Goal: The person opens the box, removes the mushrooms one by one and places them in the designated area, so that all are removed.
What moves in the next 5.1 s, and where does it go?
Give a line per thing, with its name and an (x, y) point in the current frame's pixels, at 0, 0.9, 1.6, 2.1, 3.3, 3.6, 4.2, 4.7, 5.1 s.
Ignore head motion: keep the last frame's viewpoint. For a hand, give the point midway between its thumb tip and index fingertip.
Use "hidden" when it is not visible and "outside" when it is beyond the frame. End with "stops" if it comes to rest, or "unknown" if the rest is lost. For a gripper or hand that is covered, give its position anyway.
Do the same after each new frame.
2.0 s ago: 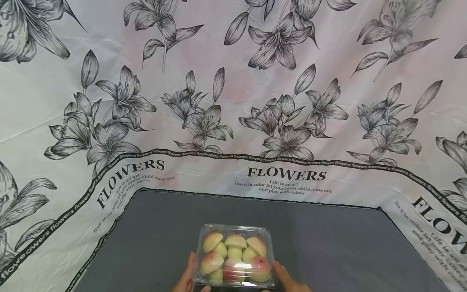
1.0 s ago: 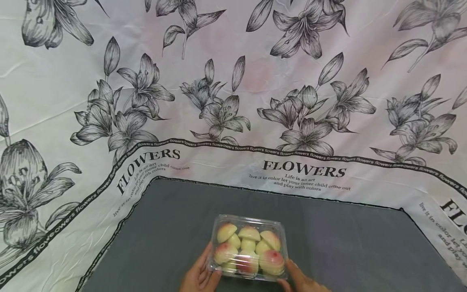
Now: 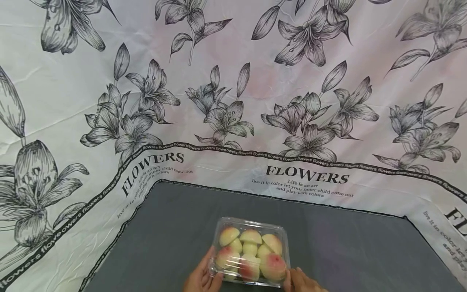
clear plastic clamshell box: (251, 251) (253, 249) (256, 248) (258, 248) (258, 237) stops

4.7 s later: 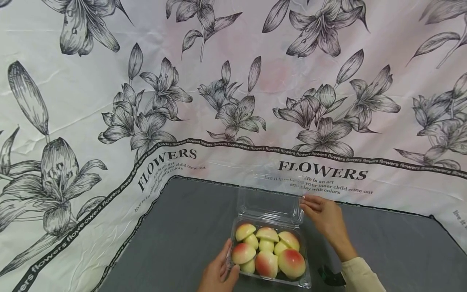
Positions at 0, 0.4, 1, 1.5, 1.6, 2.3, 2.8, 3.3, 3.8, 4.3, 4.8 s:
right hand: (304, 199) (302, 205) (301, 210) (301, 212) (301, 213) (300, 217) (304, 208) (272, 214) (254, 224) (247, 229) (249, 233)

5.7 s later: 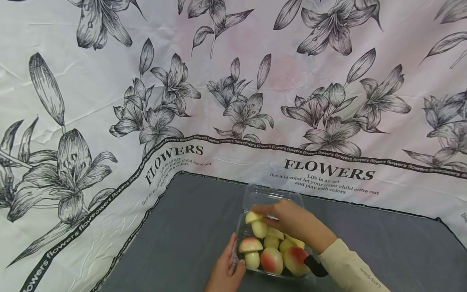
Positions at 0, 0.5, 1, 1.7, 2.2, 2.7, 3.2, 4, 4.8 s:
red-capped yellow toy mushroom: (257, 223) (269, 215) (293, 214) (322, 219) (325, 226) (325, 228) (323, 229) (323, 231) (328, 231)
right hand: (260, 215) (275, 207) (300, 206) (328, 211) (330, 217) (326, 221) (325, 222) (325, 225) (311, 216)

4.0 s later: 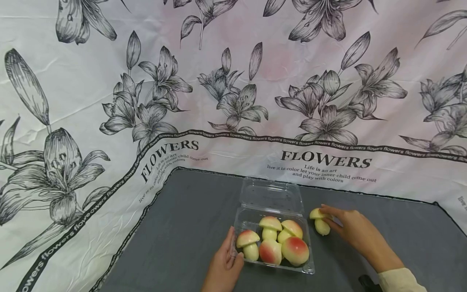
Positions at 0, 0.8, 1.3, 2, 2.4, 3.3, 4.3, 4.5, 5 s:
red-capped yellow toy mushroom: (249, 244) (249, 244) (249, 244) (249, 244) (247, 246) (248, 245) (249, 233) (250, 230) (255, 224)
right hand: (323, 215) (307, 207) (278, 213) (252, 232) (249, 236) (250, 239) (253, 225) (255, 220) (261, 214)

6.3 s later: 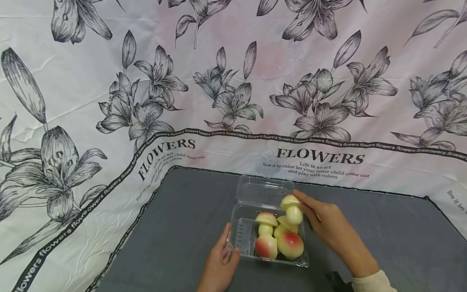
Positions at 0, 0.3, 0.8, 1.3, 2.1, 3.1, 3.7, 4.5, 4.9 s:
red-capped yellow toy mushroom: (293, 208) (306, 210) (317, 206) (333, 207) (344, 213) (341, 215) stops
right hand: (299, 199) (314, 201) (326, 199) (342, 197) (351, 203) (343, 205) (341, 207) (346, 211) (341, 207)

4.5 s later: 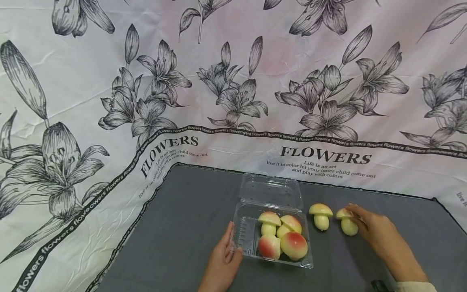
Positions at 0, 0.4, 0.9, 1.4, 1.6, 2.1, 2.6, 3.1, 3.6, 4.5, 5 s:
red-capped yellow toy mushroom: (294, 246) (294, 246) (294, 246) (294, 246) (294, 246) (293, 246) (292, 246) (291, 246) (294, 244) (305, 235) (332, 227)
right hand: (351, 212) (347, 208) (325, 208) (309, 223) (305, 234) (297, 246) (294, 246) (294, 247) (297, 243) (313, 228) (342, 220)

